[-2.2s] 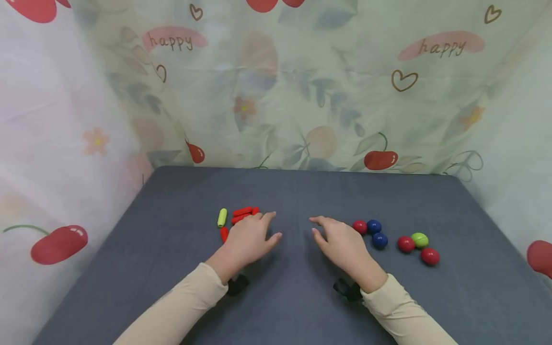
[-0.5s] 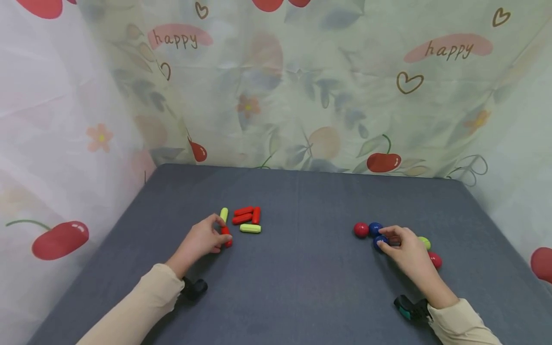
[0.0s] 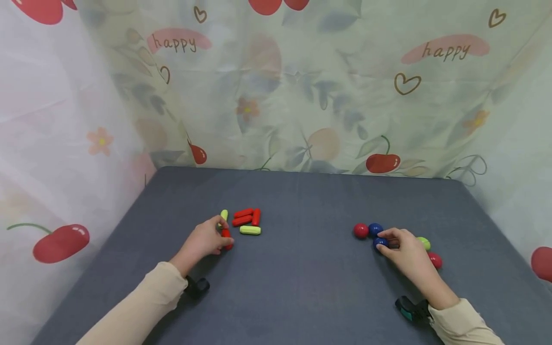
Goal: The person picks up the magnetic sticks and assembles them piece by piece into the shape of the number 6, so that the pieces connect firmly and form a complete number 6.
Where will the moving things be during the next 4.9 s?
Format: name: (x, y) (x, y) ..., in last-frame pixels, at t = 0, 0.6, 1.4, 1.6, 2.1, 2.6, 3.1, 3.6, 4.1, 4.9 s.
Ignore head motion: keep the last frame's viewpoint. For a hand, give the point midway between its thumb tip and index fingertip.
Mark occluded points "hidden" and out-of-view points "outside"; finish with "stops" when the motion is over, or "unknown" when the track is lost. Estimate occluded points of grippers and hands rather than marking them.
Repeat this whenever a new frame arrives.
red magnetic stick: (227, 239) (227, 239) (225, 245) (225, 246) (225, 246) (243, 224) (285, 210) (296, 228) (297, 234) (297, 234)
left hand: (233, 233) (234, 233) (232, 239) (230, 240) (227, 246) (245, 225) (284, 212) (295, 227) stops

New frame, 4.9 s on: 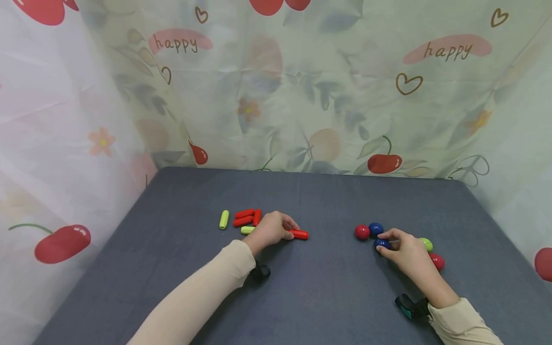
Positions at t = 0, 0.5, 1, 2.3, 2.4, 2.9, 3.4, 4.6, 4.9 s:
blue magnetic ball: (382, 246) (382, 247) (382, 247) (329, 231) (326, 231) (317, 235) stops
right hand: (373, 241) (373, 241) (373, 241) (324, 225) (321, 226) (312, 230) stops

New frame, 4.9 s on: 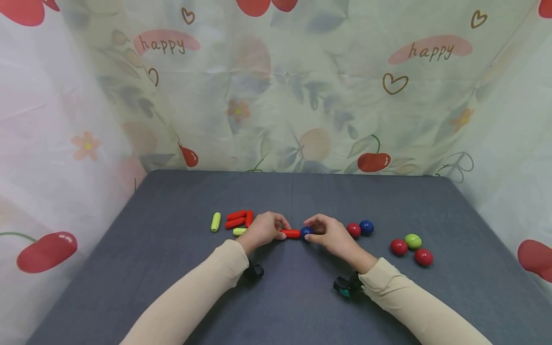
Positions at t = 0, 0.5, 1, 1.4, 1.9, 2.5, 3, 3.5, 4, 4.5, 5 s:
red magnetic ball: (354, 231) (354, 231) (354, 231) (354, 231) (351, 233) (347, 236) (347, 236) (341, 236) (325, 239) (305, 246) (295, 257)
right hand: (304, 228) (324, 214) (344, 211) (347, 217) (346, 221) (340, 232) (341, 233) (335, 233) (319, 236) (300, 244) (291, 255)

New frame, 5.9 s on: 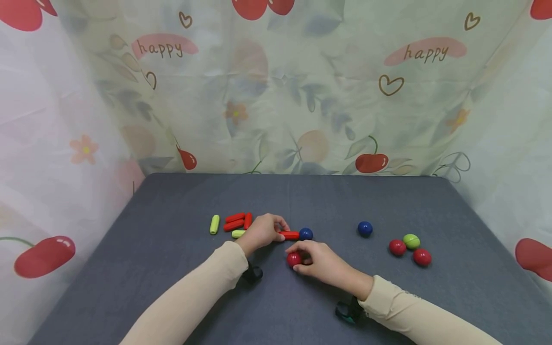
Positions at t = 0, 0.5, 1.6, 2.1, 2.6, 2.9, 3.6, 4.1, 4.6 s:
right hand: (289, 256) (289, 256) (289, 254) (300, 228) (304, 227) (301, 232) stops

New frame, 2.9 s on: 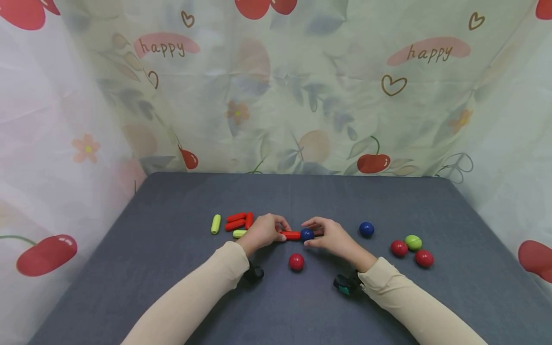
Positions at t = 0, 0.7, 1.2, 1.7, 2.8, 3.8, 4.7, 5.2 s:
red magnetic ball: (297, 262) (297, 262) (297, 262) (297, 262) (295, 260) (287, 244) (272, 234) (272, 235)
left hand: (288, 234) (288, 234) (288, 232) (294, 231) (300, 258) (292, 241) (276, 229) (276, 231)

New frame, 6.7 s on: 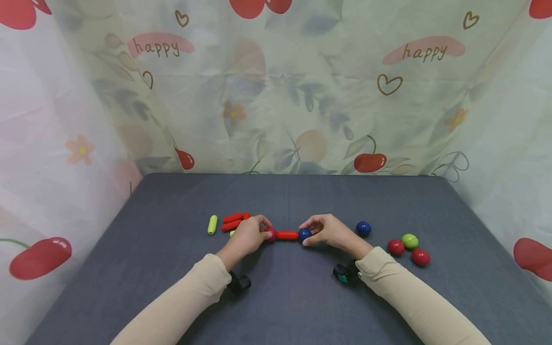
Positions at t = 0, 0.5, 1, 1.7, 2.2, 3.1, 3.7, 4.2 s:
yellow-green magnetic stick: (212, 224) (212, 224) (212, 224) (212, 224) (212, 224) (213, 225) (226, 215) (248, 220)
left hand: (272, 230) (272, 231) (272, 230) (240, 203) (216, 207) (217, 220) (229, 210) (251, 215)

